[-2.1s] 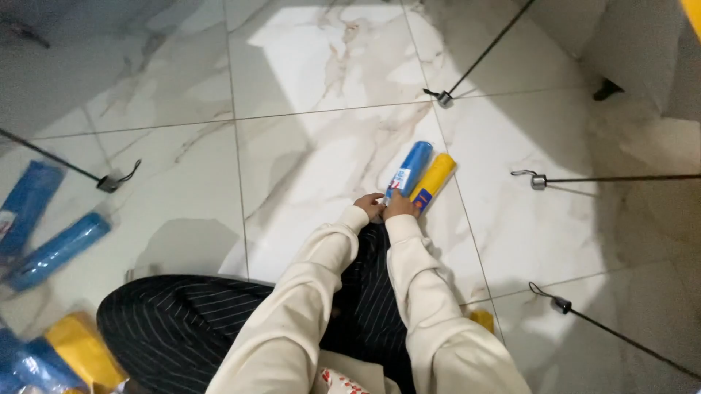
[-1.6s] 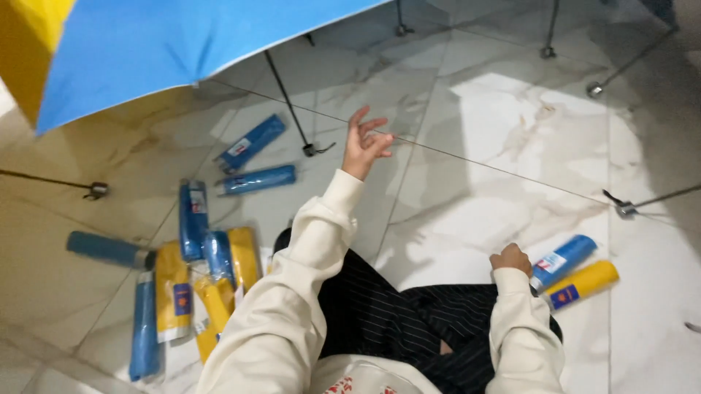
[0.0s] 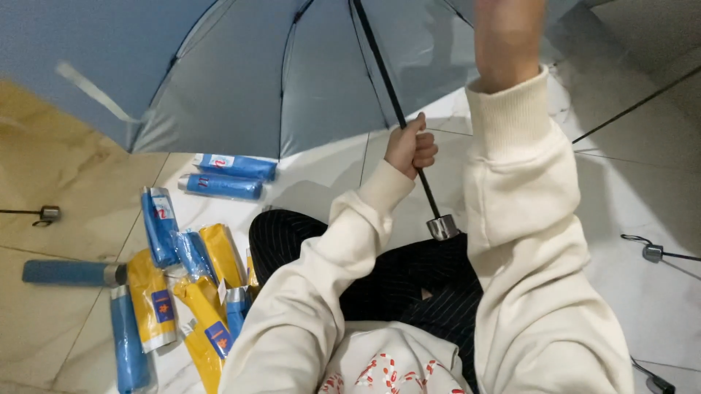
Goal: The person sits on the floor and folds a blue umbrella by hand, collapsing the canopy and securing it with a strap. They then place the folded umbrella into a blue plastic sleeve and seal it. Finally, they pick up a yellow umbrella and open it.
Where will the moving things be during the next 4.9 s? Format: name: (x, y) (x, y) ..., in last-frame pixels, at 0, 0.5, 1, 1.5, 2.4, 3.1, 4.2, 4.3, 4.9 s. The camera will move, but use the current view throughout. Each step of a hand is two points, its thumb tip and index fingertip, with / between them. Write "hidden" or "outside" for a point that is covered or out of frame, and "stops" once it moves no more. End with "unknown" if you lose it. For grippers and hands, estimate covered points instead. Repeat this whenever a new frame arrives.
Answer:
blue umbrella with silver lining: (329, 60) (380, 63) (377, 67) (376, 61) (408, 72) (398, 83) (379, 172) (380, 172) (393, 187)
left hand: (421, 117)/(418, 133) (428, 137)/(419, 157) (389, 34)/(385, 63) (390, 14)/(390, 48) (423, 86)/(425, 108) (415, 109)/(421, 130) (387, 168)/(378, 156) (386, 167)/(379, 158) (416, 176)/(410, 167)
right hand: (445, 3)/outside (411, 92)/(408, 79) (389, 119)/(396, 96) (391, 107)/(399, 90) (415, 143)/(421, 133) (407, 155)/(412, 147) (407, 126)/(406, 133) (398, 125)/(400, 131) (417, 59)/(435, 62)

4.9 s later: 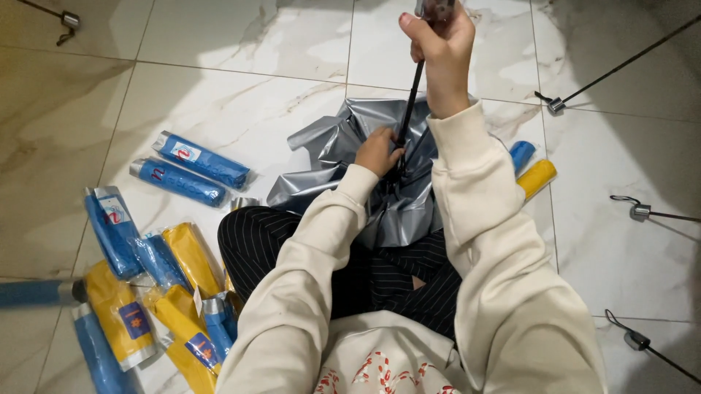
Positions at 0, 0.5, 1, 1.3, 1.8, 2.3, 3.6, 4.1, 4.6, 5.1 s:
blue umbrella with silver lining: (378, 170) (377, 155) (381, 152) (394, 163) (396, 167) (386, 176) (401, 158) (397, 160) (398, 162) (415, 143)
left hand: (402, 152)/(395, 143) (386, 164)/(403, 128) (397, 143)/(383, 152) (405, 157)/(395, 166) (417, 159)/(411, 127) (380, 189)/(377, 183) (349, 161)/(337, 158) (363, 166)/(360, 140) (361, 178)/(365, 126) (363, 177)/(359, 148)
right hand: (402, 21)/(426, 25) (434, 11)/(463, 39) (429, 11)/(452, 41) (407, 27)/(434, 64) (442, 30)/(457, 62) (425, 43)/(430, 63) (414, 124)/(416, 127) (402, 132)/(406, 135) (387, 138)/(392, 139) (404, 118)/(408, 120)

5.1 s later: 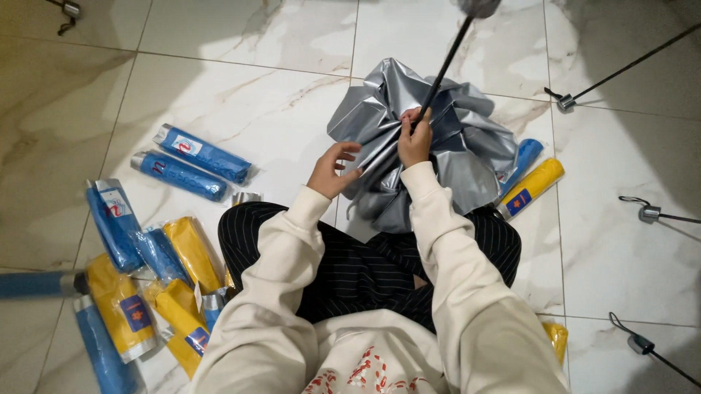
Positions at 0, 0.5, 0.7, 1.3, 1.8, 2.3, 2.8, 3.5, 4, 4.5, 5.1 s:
blue umbrella with silver lining: (418, 142) (421, 143) (421, 143) (422, 143) (425, 145) (426, 144) (427, 138) (395, 133) (405, 136) (408, 138) (419, 136)
left hand: (365, 176)/(361, 147) (356, 169)/(352, 159) (361, 176)/(360, 160) (353, 164)/(354, 162) (354, 163)/(353, 162) (364, 164)/(363, 162) (414, 192)/(413, 164) (396, 171)/(397, 163) (366, 161)/(362, 160) (374, 169)/(374, 142) (376, 166)/(378, 151)
right hand: (408, 116)/(412, 118) (407, 116)/(412, 122) (407, 116)/(411, 122) (414, 118)/(417, 124) (417, 120)/(421, 127) (421, 119)/(425, 126) (417, 115)/(426, 109) (399, 117)/(410, 118) (418, 112)/(426, 114) (409, 115)/(416, 118) (415, 111)/(423, 109)

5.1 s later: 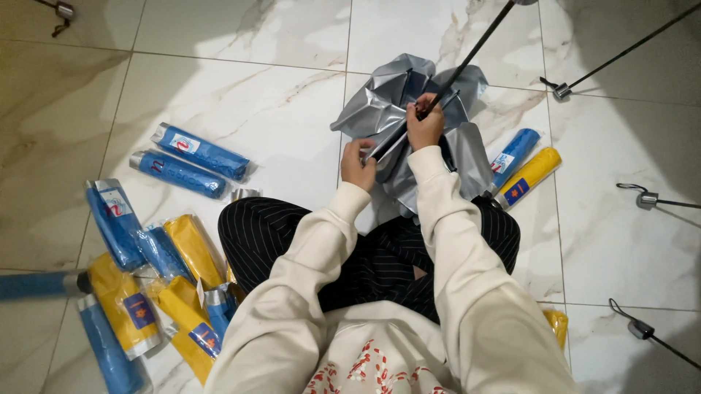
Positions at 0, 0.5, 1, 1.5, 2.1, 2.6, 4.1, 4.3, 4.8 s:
left hand: (373, 160)/(374, 145) (362, 173)/(360, 164) (385, 169)/(375, 146) (378, 160)/(378, 152) (371, 159)/(370, 156) (376, 162)/(381, 157) (363, 157)/(361, 155) (366, 159)/(364, 161) (376, 172)/(374, 168)

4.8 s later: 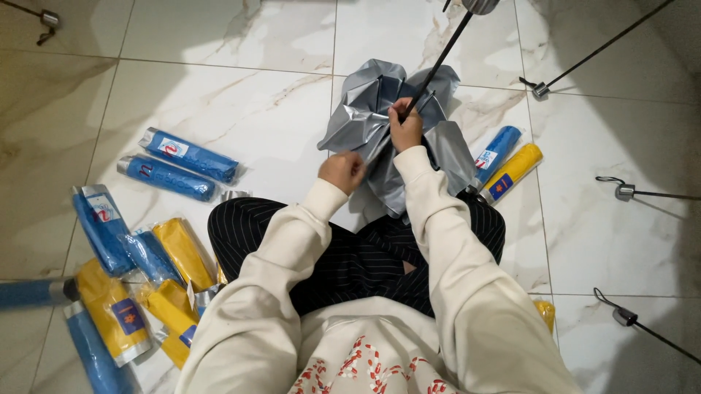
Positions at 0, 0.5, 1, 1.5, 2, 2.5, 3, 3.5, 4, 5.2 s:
blue umbrella with silver lining: (399, 131) (378, 120) (373, 123) (374, 126) (382, 124) (387, 123) (389, 121) (388, 122) (370, 123) (369, 123)
left hand: (364, 170)/(362, 166) (404, 171)/(394, 145) (353, 150)/(351, 138) (325, 139)/(315, 145) (361, 171)/(363, 122) (374, 182)/(372, 128) (368, 173)/(361, 165) (387, 178)/(371, 155) (407, 166)/(404, 153) (342, 143)/(333, 137)
right hand: (392, 108)/(396, 105) (353, 134)/(348, 126) (377, 114)/(380, 108) (377, 114)/(383, 107) (378, 119)/(383, 110) (378, 114)/(384, 113) (382, 109)/(388, 110) (381, 110)/(387, 111) (388, 120)/(388, 108) (396, 109)/(402, 100)

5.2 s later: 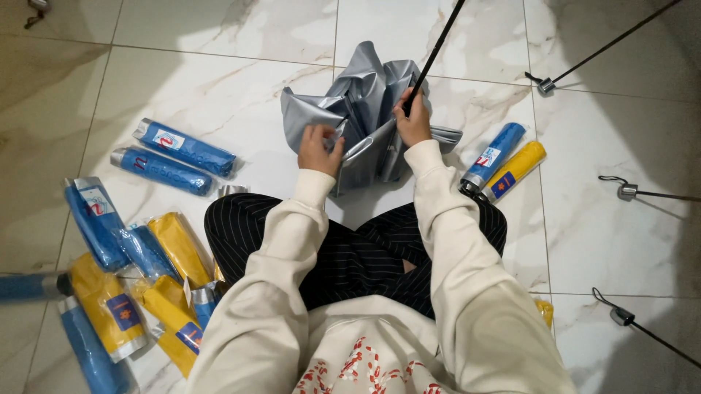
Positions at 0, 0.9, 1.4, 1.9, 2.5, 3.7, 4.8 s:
blue umbrella with silver lining: (370, 120) (377, 117) (381, 121) (380, 122) (374, 128) (358, 139) (362, 135)
left hand: (342, 141)/(333, 135) (364, 162)/(362, 155) (360, 179)/(355, 166) (380, 172)/(377, 166) (370, 172)/(361, 169) (415, 183)/(390, 152) (338, 165)/(338, 163)
right hand: (398, 106)/(404, 97) (389, 102)/(393, 100) (408, 101)/(413, 101) (399, 105)/(405, 107) (392, 109)/(395, 113) (371, 130)/(377, 125) (404, 123)/(409, 116)

